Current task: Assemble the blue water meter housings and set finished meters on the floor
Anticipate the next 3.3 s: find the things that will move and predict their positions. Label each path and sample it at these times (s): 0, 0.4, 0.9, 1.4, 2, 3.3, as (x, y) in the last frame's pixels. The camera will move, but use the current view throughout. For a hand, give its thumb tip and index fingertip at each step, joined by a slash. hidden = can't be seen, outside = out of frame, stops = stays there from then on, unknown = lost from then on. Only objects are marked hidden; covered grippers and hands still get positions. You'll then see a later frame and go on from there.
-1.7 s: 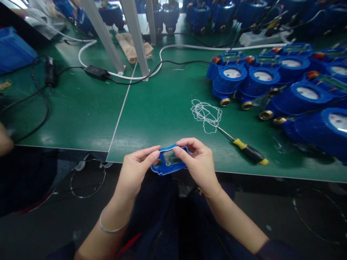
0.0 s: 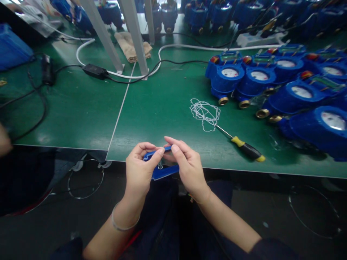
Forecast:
blue meter cover with window: (163, 162) (166, 159) (169, 156) (168, 152) (170, 146) (154, 141)
left hand: (165, 149)/(154, 148) (155, 146)/(157, 142) (147, 145)/(155, 139) (144, 146)/(151, 138) (153, 152)/(148, 134) (133, 143)/(131, 125)
right hand: (171, 146)/(163, 139) (175, 140)/(170, 133) (181, 136)/(176, 130) (183, 133)/(180, 127) (189, 130)/(186, 123) (161, 154)/(168, 124)

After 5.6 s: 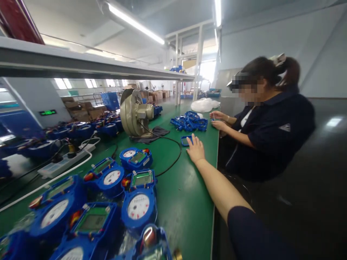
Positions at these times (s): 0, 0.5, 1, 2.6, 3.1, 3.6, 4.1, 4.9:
blue meter cover with window: hidden hidden hidden (188, 128) (181, 141) hidden hidden hidden

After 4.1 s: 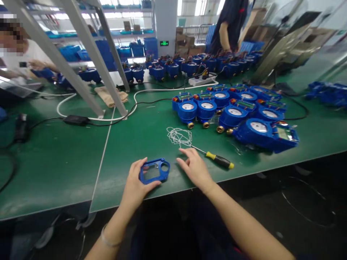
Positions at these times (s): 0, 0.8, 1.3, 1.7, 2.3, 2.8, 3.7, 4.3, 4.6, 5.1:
blue meter cover with window: (155, 171) (153, 172) (153, 162) (153, 162) (156, 165) (151, 169) (168, 161) stops
thin white gasket loop: hidden (182, 130) (178, 156) (184, 165) (184, 166) (191, 162) (171, 165) (167, 163) stops
left hand: (159, 179)/(148, 158) (152, 191)/(145, 171) (161, 178)/(158, 183) (168, 183)/(170, 180) (150, 153)/(150, 150) (159, 163)/(157, 155) (159, 169)/(157, 168) (155, 159)/(151, 163) (156, 157)/(150, 162) (154, 156)/(154, 156)
right hand: (178, 158)/(178, 151) (183, 120)/(184, 123) (182, 145)/(187, 152) (197, 161)/(196, 159) (189, 157)/(190, 158) (199, 156)/(199, 159) (183, 157)/(184, 159) (175, 150)/(175, 151) (174, 150)/(174, 152) (172, 148)/(169, 148)

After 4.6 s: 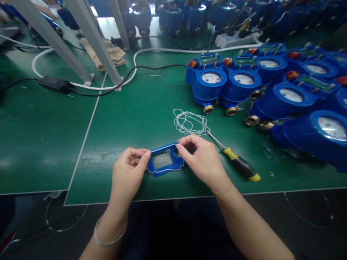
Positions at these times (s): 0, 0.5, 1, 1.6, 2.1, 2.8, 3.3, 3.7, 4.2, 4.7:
blue meter cover with window: (165, 160) (166, 160) (166, 161) (166, 163) (167, 165) (162, 164) (162, 156) (158, 155) (153, 156) (154, 148)
thin white gasket loop: (165, 162) (166, 160) (166, 161) (166, 163) (167, 165) (162, 165) (162, 157) (158, 156) (153, 156) (154, 150)
left hand: (151, 151)/(143, 156) (149, 150)/(150, 148) (150, 152)/(152, 148) (156, 153)/(158, 149) (164, 151)/(164, 158) (159, 149)/(159, 157) (141, 141)/(155, 151) (133, 142)/(148, 147) (123, 143)/(140, 147) (124, 151)/(136, 142)
right hand: (178, 145)/(178, 147) (176, 143)/(172, 141) (172, 143)/(169, 144) (170, 146)/(166, 147) (170, 147)/(167, 146) (180, 154)/(170, 143) (180, 157)/(175, 138) (177, 156)/(175, 137) (171, 161)/(171, 137) (172, 155)/(173, 130)

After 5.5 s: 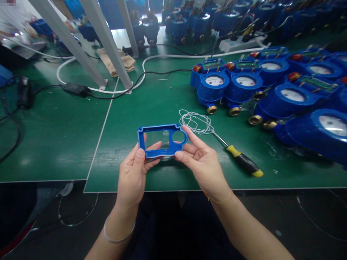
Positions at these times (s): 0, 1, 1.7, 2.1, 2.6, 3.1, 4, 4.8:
blue meter cover with window: (162, 141) (159, 143) (156, 144) (155, 146) (155, 149) (154, 152) (154, 153) (156, 161)
left hand: (143, 147)/(144, 133) (161, 158)/(133, 135) (161, 160)/(131, 137) (158, 159)/(124, 135) (154, 161)/(130, 134) (142, 148)/(139, 128) (141, 143)/(139, 129) (150, 146)/(154, 133)
right hand: (174, 153)/(182, 125) (162, 157)/(181, 124) (170, 156)/(177, 126) (171, 158)/(174, 129) (177, 156)/(176, 140) (168, 171)/(161, 164) (160, 172)/(161, 161) (163, 174)/(159, 155)

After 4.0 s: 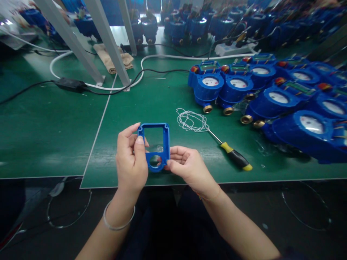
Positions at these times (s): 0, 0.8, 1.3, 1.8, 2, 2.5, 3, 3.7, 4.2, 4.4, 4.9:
blue meter cover with window: (154, 147) (156, 155) (155, 152) (155, 149) (155, 149) (154, 151) (151, 153) (151, 153) (152, 152) stops
left hand: (142, 137)/(140, 124) (150, 140)/(154, 128) (140, 140)/(136, 120) (164, 161)/(143, 135) (164, 162)/(144, 135) (162, 164)/(147, 136) (158, 166)/(147, 137) (158, 165)/(146, 137) (159, 164)/(145, 136) (160, 164)/(148, 137) (161, 164)/(148, 136)
right hand: (159, 165)/(160, 155) (162, 166)/(158, 150) (164, 153)/(160, 147) (169, 150)/(164, 143) (173, 151)/(167, 139) (173, 155)/(170, 142) (174, 156)/(167, 147) (169, 163)/(166, 145) (169, 157)/(165, 145) (170, 156)/(167, 147) (165, 161)/(166, 147)

